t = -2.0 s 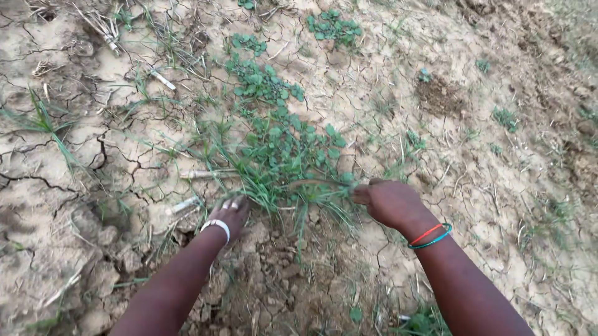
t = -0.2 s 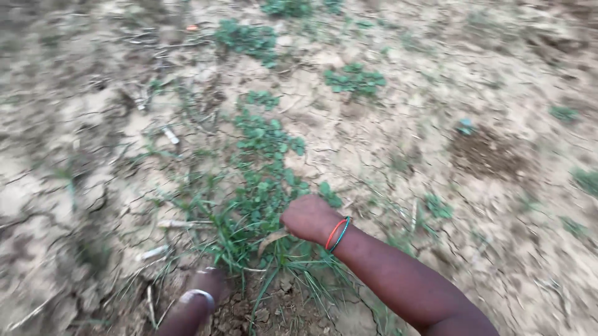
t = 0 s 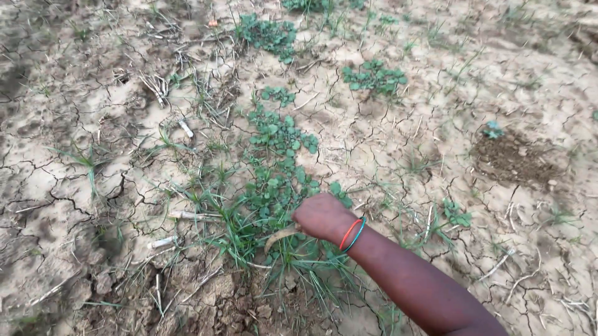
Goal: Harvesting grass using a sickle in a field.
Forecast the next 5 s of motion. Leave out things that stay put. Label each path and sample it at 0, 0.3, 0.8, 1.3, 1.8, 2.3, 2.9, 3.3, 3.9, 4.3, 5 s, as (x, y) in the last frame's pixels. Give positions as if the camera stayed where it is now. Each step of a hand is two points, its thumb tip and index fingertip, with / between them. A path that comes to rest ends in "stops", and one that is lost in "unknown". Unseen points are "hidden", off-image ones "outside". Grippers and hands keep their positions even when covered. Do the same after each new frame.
curved sickle: (285, 232) (282, 227) (292, 231) (298, 232) (308, 257) (379, 286) (367, 274) (408, 292) (408, 295) (393, 298) (392, 250)
right hand: (305, 222)/(304, 223) (309, 226)/(300, 217) (321, 239)/(322, 236) (324, 234)/(321, 228) (327, 255)/(327, 252) (437, 317)/(421, 289) (440, 321)/(421, 289) outside/(447, 309) (455, 325)/(455, 325) (428, 320)/(429, 322) (435, 258)/(431, 254)

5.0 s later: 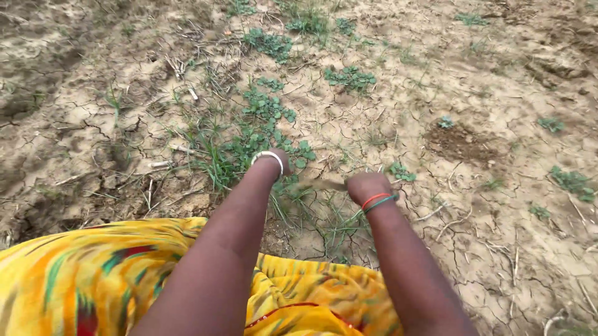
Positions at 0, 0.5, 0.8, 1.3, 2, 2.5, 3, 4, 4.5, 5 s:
curved sickle: (327, 184) (328, 218) (316, 227) (323, 232) (305, 222) (316, 205) (284, 209) (278, 199) (277, 216) (283, 220)
bunch of green grass and weeds: hidden (279, 218) (284, 218) (281, 222) (268, 210) (264, 207) (258, 199) (216, 192) (243, 199) (242, 212)
left hand: (290, 176)/(280, 169) (277, 231)/(276, 225) (290, 232)/(284, 218) (277, 231)/(279, 227) (278, 220)/(267, 217) (270, 219)/(268, 217) (263, 214)/(254, 208) (228, 203)/(224, 209) (246, 214)/(236, 214) (242, 222)/(239, 217)
right hand: (356, 190)/(357, 192) (357, 230)/(353, 231) (335, 250)/(337, 253) (352, 252)/(351, 255) (329, 238)/(334, 250) (344, 227)/(343, 228) (294, 235)/(295, 237) (293, 236)/(298, 225) (295, 234)/(299, 245) (307, 255)/(306, 241)

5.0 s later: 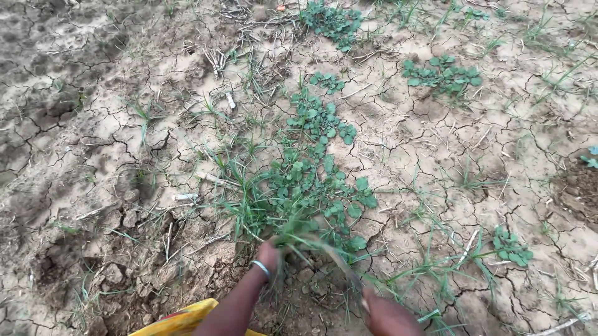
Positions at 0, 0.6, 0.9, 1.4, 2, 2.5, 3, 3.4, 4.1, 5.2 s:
curved sickle: (340, 262) (318, 257) (317, 253) (326, 259) (318, 258) (349, 262) (335, 248) (311, 268) (302, 276) (308, 281)
bunch of green grass and weeds: (292, 233) (272, 213) (285, 204) (277, 215) (285, 206) (269, 234) (243, 221) (248, 224) (251, 239) (246, 243)
left hand: (290, 246)/(288, 238) (288, 227)/(273, 224) (302, 223)/(280, 217) (280, 226)/(272, 225) (295, 224)/(280, 222) (279, 249)/(277, 241) (253, 234)/(248, 229) (260, 236)/(251, 237) (269, 248)/(259, 245) (263, 254)/(249, 249)
right hand: (369, 319)/(369, 295) (326, 323)/(331, 308) (323, 310)/(330, 299) (349, 312)/(354, 292) (328, 298)/(330, 309) (365, 321)/(371, 304) (334, 329)/(343, 303) (312, 324)/(323, 310) (317, 335)/(328, 311) outside/(331, 311)

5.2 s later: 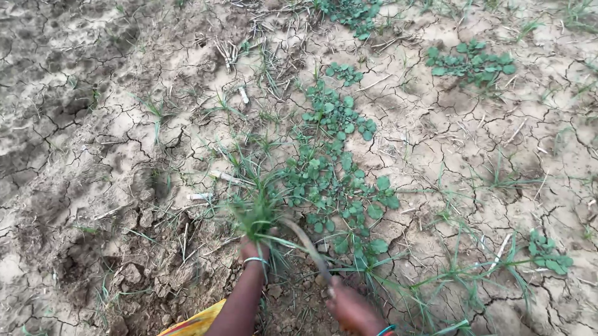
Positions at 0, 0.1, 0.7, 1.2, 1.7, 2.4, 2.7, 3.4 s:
curved sickle: (313, 252) (310, 255) (320, 248) (306, 258) (323, 244) (318, 246) (313, 238) (313, 249)
bunch of green grass and weeds: (256, 219) (262, 212) (248, 215) (257, 210) (235, 219) (256, 211) (253, 201) (255, 204)
left hand: (272, 230)/(259, 226) (274, 229)/(260, 222) (261, 227)/(253, 227) (269, 223)/(253, 227) (251, 227)/(243, 224) (256, 214)/(259, 212) (267, 211)/(256, 205) (253, 214)/(255, 209)
right hand: (328, 303)/(335, 280) (326, 310)/(328, 289) (341, 302)/(346, 278) (330, 306)/(327, 282) (344, 297)/(347, 272) (341, 294)/(342, 272) (323, 290)/(332, 266) (340, 296)/(337, 280)

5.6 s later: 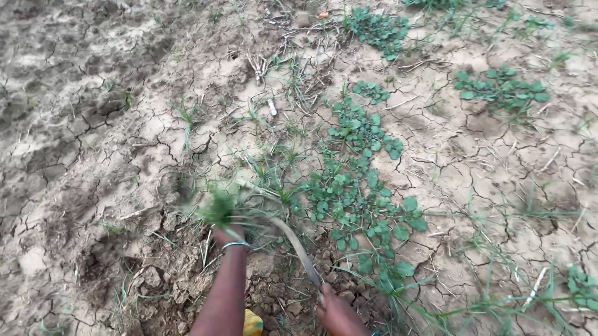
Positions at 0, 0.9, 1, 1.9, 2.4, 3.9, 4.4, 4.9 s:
curved sickle: (301, 252) (293, 258) (295, 259) (314, 261) (284, 214) (450, 244) (412, 259) (393, 247)
bunch of green grass and weeds: (219, 209) (263, 207) (265, 209) (286, 225) (265, 170) (398, 285) (364, 241) (317, 214)
left hand: (222, 215)/(226, 209) (256, 221)/(253, 217) (264, 219)/(259, 212) (275, 208)/(274, 208) (249, 176)/(251, 177) (389, 284)/(391, 273) (365, 260)/(359, 258) (333, 225)/(324, 234)
right hand: (318, 309)/(328, 288) (312, 313)/(312, 301) unknown

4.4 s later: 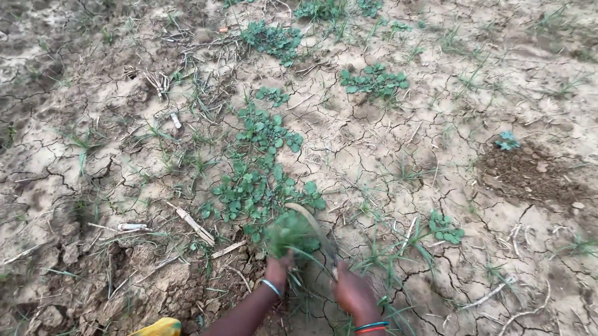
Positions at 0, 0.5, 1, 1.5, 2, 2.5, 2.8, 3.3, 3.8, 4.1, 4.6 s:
curved sickle: (323, 241) (309, 234) (311, 233) (378, 224) (327, 215) (323, 230) (310, 244) (314, 236) (315, 232) (330, 230) (329, 236)
bunch of green grass and weeds: (290, 235) (241, 220) (239, 218) (248, 212) (311, 206) (251, 196) (261, 193) (283, 179) (275, 178) (248, 197) (289, 222)
left hand: (291, 252)/(288, 252) (258, 226)/(253, 237) (261, 232)/(255, 248) (261, 230)/(259, 236) (297, 216)/(297, 201) (258, 201)/(256, 199) (290, 202)/(271, 203) (292, 197)/(265, 185) (280, 199)/(267, 187) (266, 210)/(261, 210) (278, 229)/(279, 223)
right hand: (334, 281)/(342, 266) (317, 265)/(321, 265) (323, 270)/(325, 260) (371, 265)/(381, 256) (327, 261)/(340, 251) (332, 275)/(338, 262) (315, 280)/(320, 266) (328, 274)/(330, 264) (331, 260)/(331, 264) (343, 262)/(344, 263) (338, 273)/(345, 256)

